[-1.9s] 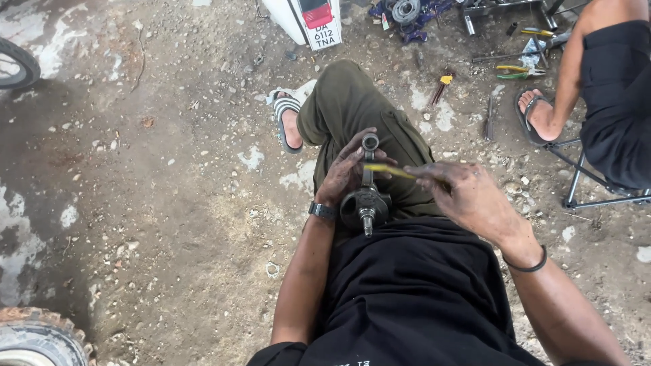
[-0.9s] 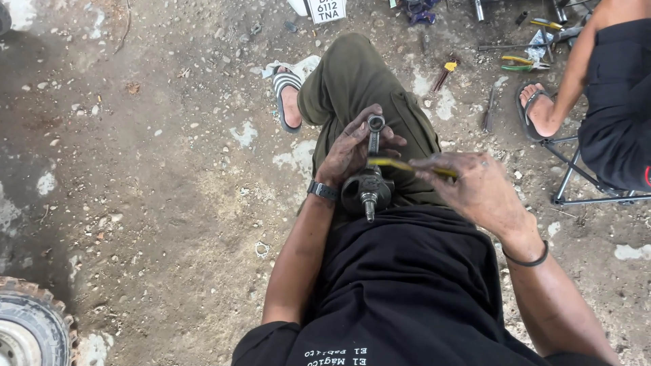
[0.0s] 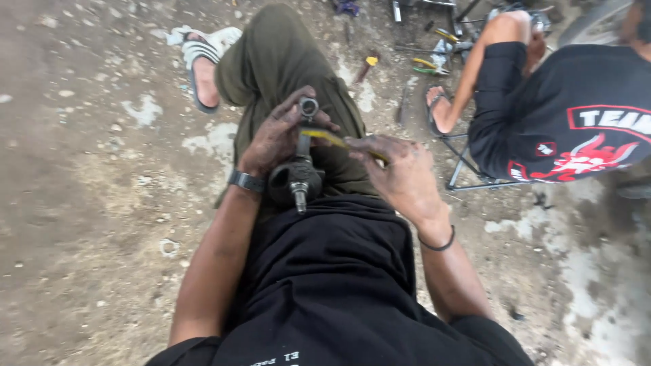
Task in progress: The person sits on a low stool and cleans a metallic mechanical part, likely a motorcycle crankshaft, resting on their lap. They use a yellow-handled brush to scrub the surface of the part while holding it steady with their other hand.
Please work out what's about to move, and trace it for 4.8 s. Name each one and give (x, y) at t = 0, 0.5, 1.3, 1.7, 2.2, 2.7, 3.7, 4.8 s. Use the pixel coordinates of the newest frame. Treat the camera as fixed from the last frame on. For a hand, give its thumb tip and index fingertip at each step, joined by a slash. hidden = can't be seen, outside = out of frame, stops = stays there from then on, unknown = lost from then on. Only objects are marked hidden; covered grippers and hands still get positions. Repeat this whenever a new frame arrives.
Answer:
yellow-handled brush: (343, 143) (339, 145) (337, 145) (336, 156) (337, 149) (346, 146) (340, 148) (335, 146)
left hand: (296, 109)/(311, 95) (293, 110)/(306, 96) (294, 109)/(309, 95) (293, 109)/(308, 96) (310, 107)/(321, 97) (328, 113)/(326, 110) (295, 96)/(314, 96) (292, 97)/(313, 95)

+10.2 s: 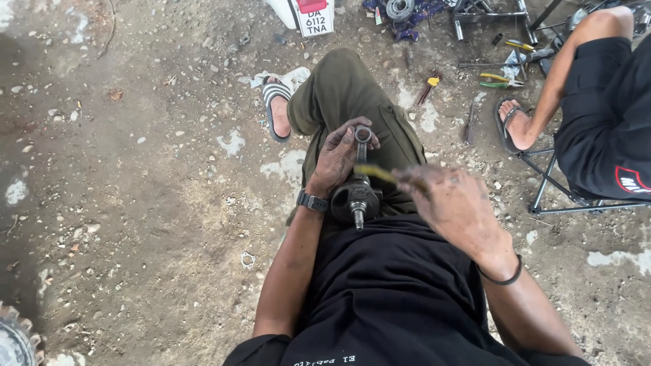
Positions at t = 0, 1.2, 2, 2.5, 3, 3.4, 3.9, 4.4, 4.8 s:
yellow-handled brush: (392, 178) (395, 164) (397, 162) (396, 165) (398, 164) (393, 183) (393, 181) (442, 142) (436, 119)
left hand: (350, 128)/(370, 123) (352, 129)/(372, 121) (350, 128)/(370, 122) (350, 128)/(371, 121) (350, 128)/(370, 121) (350, 128)/(370, 122) (350, 128)/(370, 121) (359, 158)/(374, 149) (360, 171)/(368, 177)
right hand: (403, 185)/(401, 184) (406, 173)/(402, 167) (408, 172)/(408, 167) (409, 172)/(407, 168) (411, 169)/(407, 164) (403, 186)/(404, 184) (403, 184)/(403, 184) (452, 152)/(444, 137) (431, 145)/(424, 138)

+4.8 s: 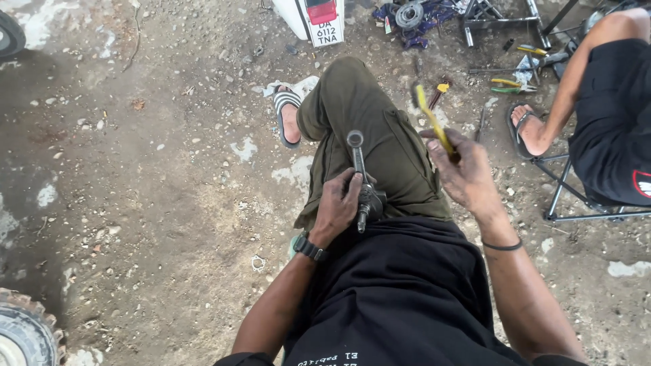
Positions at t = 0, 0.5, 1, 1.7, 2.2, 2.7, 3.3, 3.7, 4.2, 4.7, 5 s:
metal crankshaft with connecting rod: (366, 197) (329, 220) (338, 247) (358, 163) (368, 73) (367, 81) (324, 129) (322, 146) (312, 153) (355, 166) (347, 168)
yellow-handled brush: (435, 124) (399, 127) (341, 115) (360, 47) hidden hidden outside (346, 41) (349, 49) (329, 45) (350, 61)
left hand: (362, 175)/(371, 181) (311, 188)/(327, 199) (324, 202)/(332, 217) (333, 142)/(378, 141) (319, 89)/(380, 75) (323, 95)/(369, 72) (340, 134)/(312, 129) (343, 140)/(309, 149) (330, 148)/(300, 140) (332, 155)/(364, 173) (334, 161)/(363, 178)
right hand: (430, 149)/(425, 143) (397, 150)/(391, 145) (338, 147)/(332, 151) (364, 116)/(378, 123) unknown

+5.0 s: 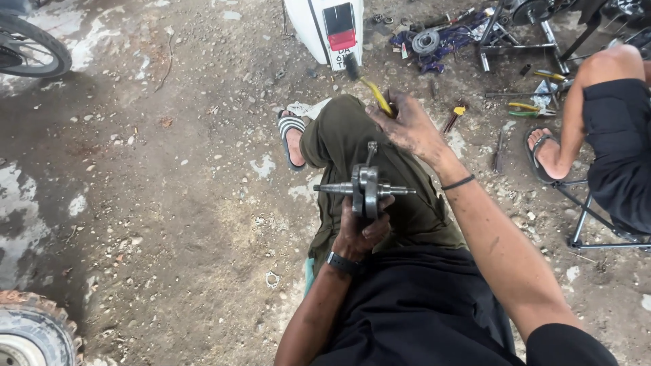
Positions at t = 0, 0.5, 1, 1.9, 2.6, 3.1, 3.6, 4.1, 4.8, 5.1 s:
metal crankshaft with connecting rod: (366, 189) (363, 192) (365, 199) stops
yellow-handled brush: (372, 89) (408, 165) (419, 164) (416, 169) (413, 182) (409, 183) (411, 167) (412, 156) (406, 180) (409, 179)
left hand: (353, 182)/(382, 199) (350, 178)/(386, 187) (356, 175)/(388, 193) (356, 198)/(371, 212) (351, 194)/(367, 207) stops
right hand: (368, 117)/(376, 121) (420, 171)/(406, 155) (426, 183)/(412, 171) (434, 179)/(429, 164) (428, 182)/(422, 177) (427, 183)/(416, 180) (424, 173)/(418, 169) (421, 166)/(417, 164) (420, 181)/(414, 179) (421, 182)/(412, 178)

